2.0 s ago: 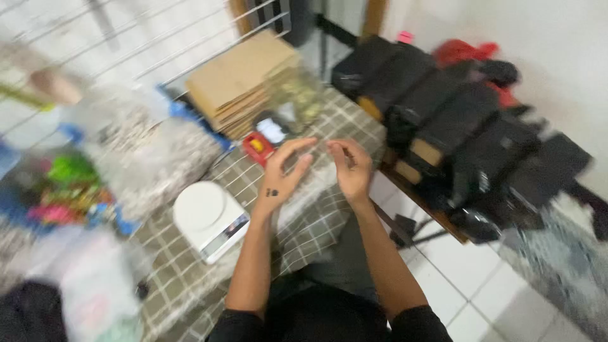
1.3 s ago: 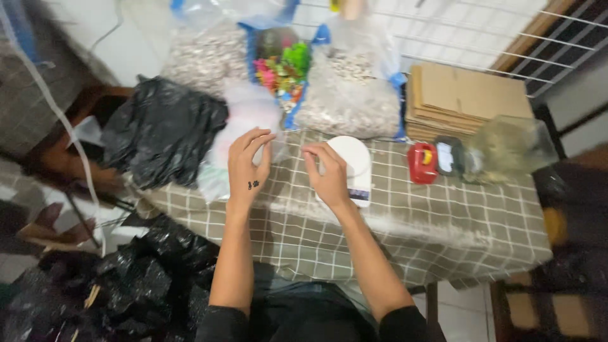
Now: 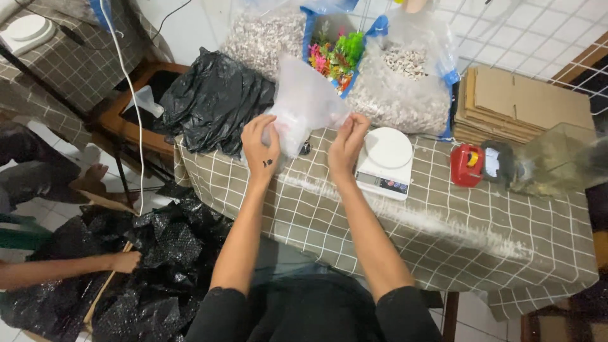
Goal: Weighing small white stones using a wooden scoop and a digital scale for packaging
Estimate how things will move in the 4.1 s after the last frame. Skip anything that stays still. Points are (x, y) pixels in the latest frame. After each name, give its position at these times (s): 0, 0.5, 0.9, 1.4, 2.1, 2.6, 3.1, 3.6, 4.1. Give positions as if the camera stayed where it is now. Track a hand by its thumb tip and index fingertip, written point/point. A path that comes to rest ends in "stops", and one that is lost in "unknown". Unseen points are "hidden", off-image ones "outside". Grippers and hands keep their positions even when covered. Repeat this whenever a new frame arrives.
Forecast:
small clear plastic bag: (306, 100) (371, 90) (392, 96) (377, 96) (374, 102) (375, 102) (381, 99) (390, 90) (373, 68)
left hand: (272, 125)/(277, 118) (347, 100)/(352, 85) (391, 102)/(395, 79) (371, 110)/(373, 106) (298, 143)/(310, 132) (292, 123)/(296, 115) (358, 110)/(357, 93) (390, 101)/(391, 97) (387, 91)/(393, 75)
right hand: (351, 121)/(351, 119) (405, 89)/(404, 89) (428, 92)/(426, 93) (405, 94)/(413, 86) (408, 94)/(412, 90) (409, 92)/(410, 90) (424, 93)/(418, 86) (432, 94)/(438, 92) (389, 99)/(390, 97)

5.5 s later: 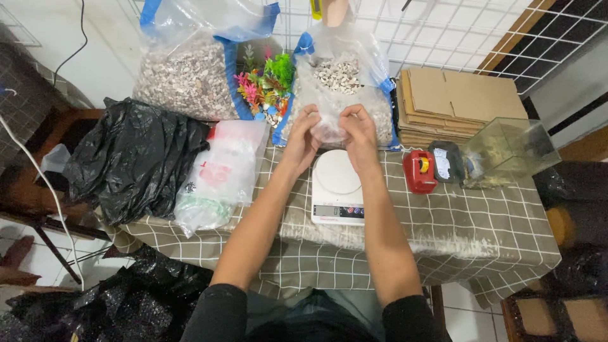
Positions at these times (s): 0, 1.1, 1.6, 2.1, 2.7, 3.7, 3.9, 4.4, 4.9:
small clear plastic bag: (326, 112) (326, 103) (328, 105) (326, 121) (316, 114) (320, 123) (321, 128) stops
left hand: (319, 116)/(318, 108) (311, 119)/(308, 103) (331, 122)/(328, 110) (319, 114)/(318, 106) (303, 120)/(296, 103) (305, 119)/(304, 104) (313, 123)/(313, 109) (310, 121)/(315, 121) (320, 124)/(326, 118)
right hand: (339, 118)/(343, 114) (320, 122)/(336, 104) (344, 108)/(344, 109) (340, 113)/(344, 111) (310, 130)/(324, 112) (322, 122)/(332, 108) (331, 116)/(335, 114) (328, 119)/(338, 114) (332, 124)/(334, 119)

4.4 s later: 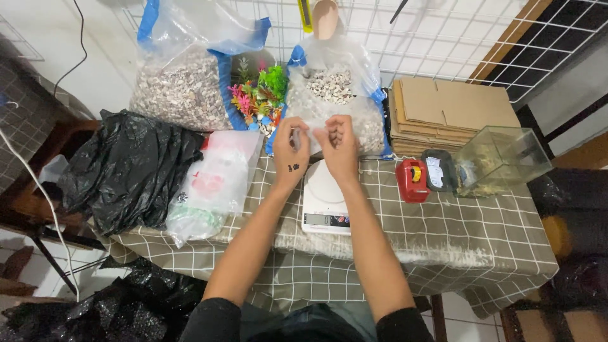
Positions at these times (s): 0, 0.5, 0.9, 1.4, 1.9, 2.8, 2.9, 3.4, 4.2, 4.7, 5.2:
small clear plastic bag: (310, 139) (314, 139) (310, 138) (319, 119) (291, 51) (301, 80) (298, 75) (299, 80) (308, 85) (316, 90) (309, 83)
light wooden scoop: (325, 18) (325, 18) (325, 18) (325, 18) (325, 18) outside outside (359, 92) (360, 82) (343, 72) (351, 70)
left hand: (301, 131)/(305, 131) (311, 133)/(316, 128) (310, 133)/(315, 138) (317, 107)/(312, 87) (292, 56)/(288, 48) (295, 71)/(303, 64) (291, 73)/(299, 60) (300, 76)/(301, 76) (307, 80)/(307, 82) (320, 84)/(318, 77) (309, 80)/(310, 68)
right hand: (319, 129)/(329, 124) (323, 134)/(325, 128) (322, 136)/(318, 138) (327, 126)/(323, 126) (331, 58)/(326, 47) outside outside (367, 63)/(378, 67) (383, 61)/(386, 63) (366, 50)/(369, 53) (365, 47)/(368, 47)

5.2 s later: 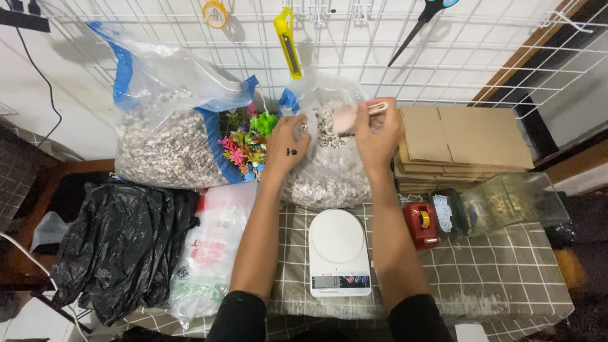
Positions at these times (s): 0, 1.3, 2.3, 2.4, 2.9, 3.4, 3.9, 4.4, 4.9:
light wooden scoop: (350, 117) (329, 122) (347, 129) (351, 129) (350, 125) (350, 127) (345, 115) (347, 122) (346, 130)
left hand: (305, 134)/(305, 118) (303, 132)/(311, 121) (288, 138)/(297, 132) (292, 137)/(300, 131) (293, 131)/(301, 120) (297, 131)/(306, 118) (311, 130)/(317, 115) (292, 126)/(298, 113) (287, 128)/(291, 116)
right hand: (364, 106)/(368, 106) (338, 111)/(341, 112) (364, 117)/(367, 114) (367, 116)/(370, 113) (375, 114)/(374, 116) (378, 115)/(379, 115) (379, 103)/(382, 103) (362, 104)/(362, 107) (368, 114)/(368, 119)

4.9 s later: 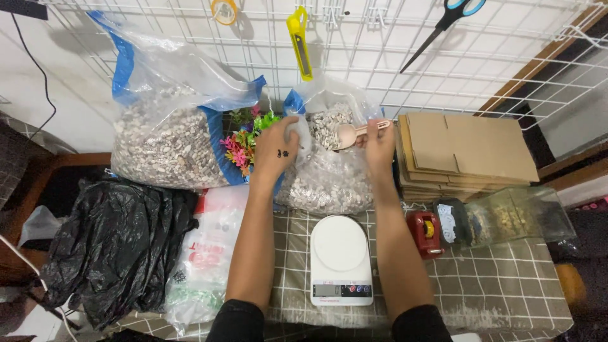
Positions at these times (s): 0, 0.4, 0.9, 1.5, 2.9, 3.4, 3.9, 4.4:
small clear plastic bag: (300, 141) (318, 142) (324, 141) (322, 145) (303, 148) (301, 156) (303, 162) (299, 162)
light wooden scoop: (351, 134) (364, 128) (358, 119) (343, 127) (354, 125) (338, 128) (339, 122) (325, 136)
left hand: (292, 131)/(297, 118) (312, 131)/(320, 117) (319, 131)/(324, 116) (320, 130)/(327, 114) (288, 126)/(299, 127) (294, 137)/(312, 129) (299, 142)/(308, 143) (293, 140)/(302, 147)
right hand: (375, 120)/(374, 124) (395, 118)/(395, 121) (396, 107)/(394, 110) (361, 112)/(361, 116) (372, 113)/(374, 111) (356, 116)/(355, 117) (367, 112)/(363, 111) (349, 121)/(352, 117)

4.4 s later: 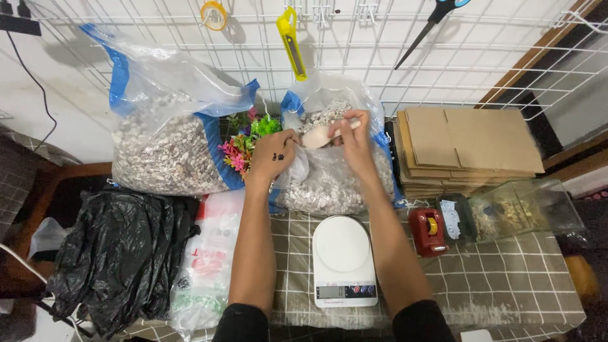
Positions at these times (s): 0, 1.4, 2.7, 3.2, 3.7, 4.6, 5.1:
small clear plastic bag: (296, 163) (311, 149) (308, 140) (304, 142) (318, 141) (317, 140) (305, 142)
light wooden scoop: (321, 136) (365, 115) (362, 132) (343, 137) (359, 124) (337, 122) (353, 135)
left hand: (289, 141)/(299, 148) (301, 134)/(318, 130) (294, 131)/(307, 131) (306, 142)/(305, 119) (311, 136)/(321, 115) (309, 134)/(318, 114) (289, 138)/(304, 138)
right hand: (345, 120)/(348, 116) (402, 109)/(409, 104) (377, 106)/(383, 107) (366, 119)/(366, 122) (396, 113)/(398, 110) (356, 113)/(354, 113) (369, 112)/(368, 114)

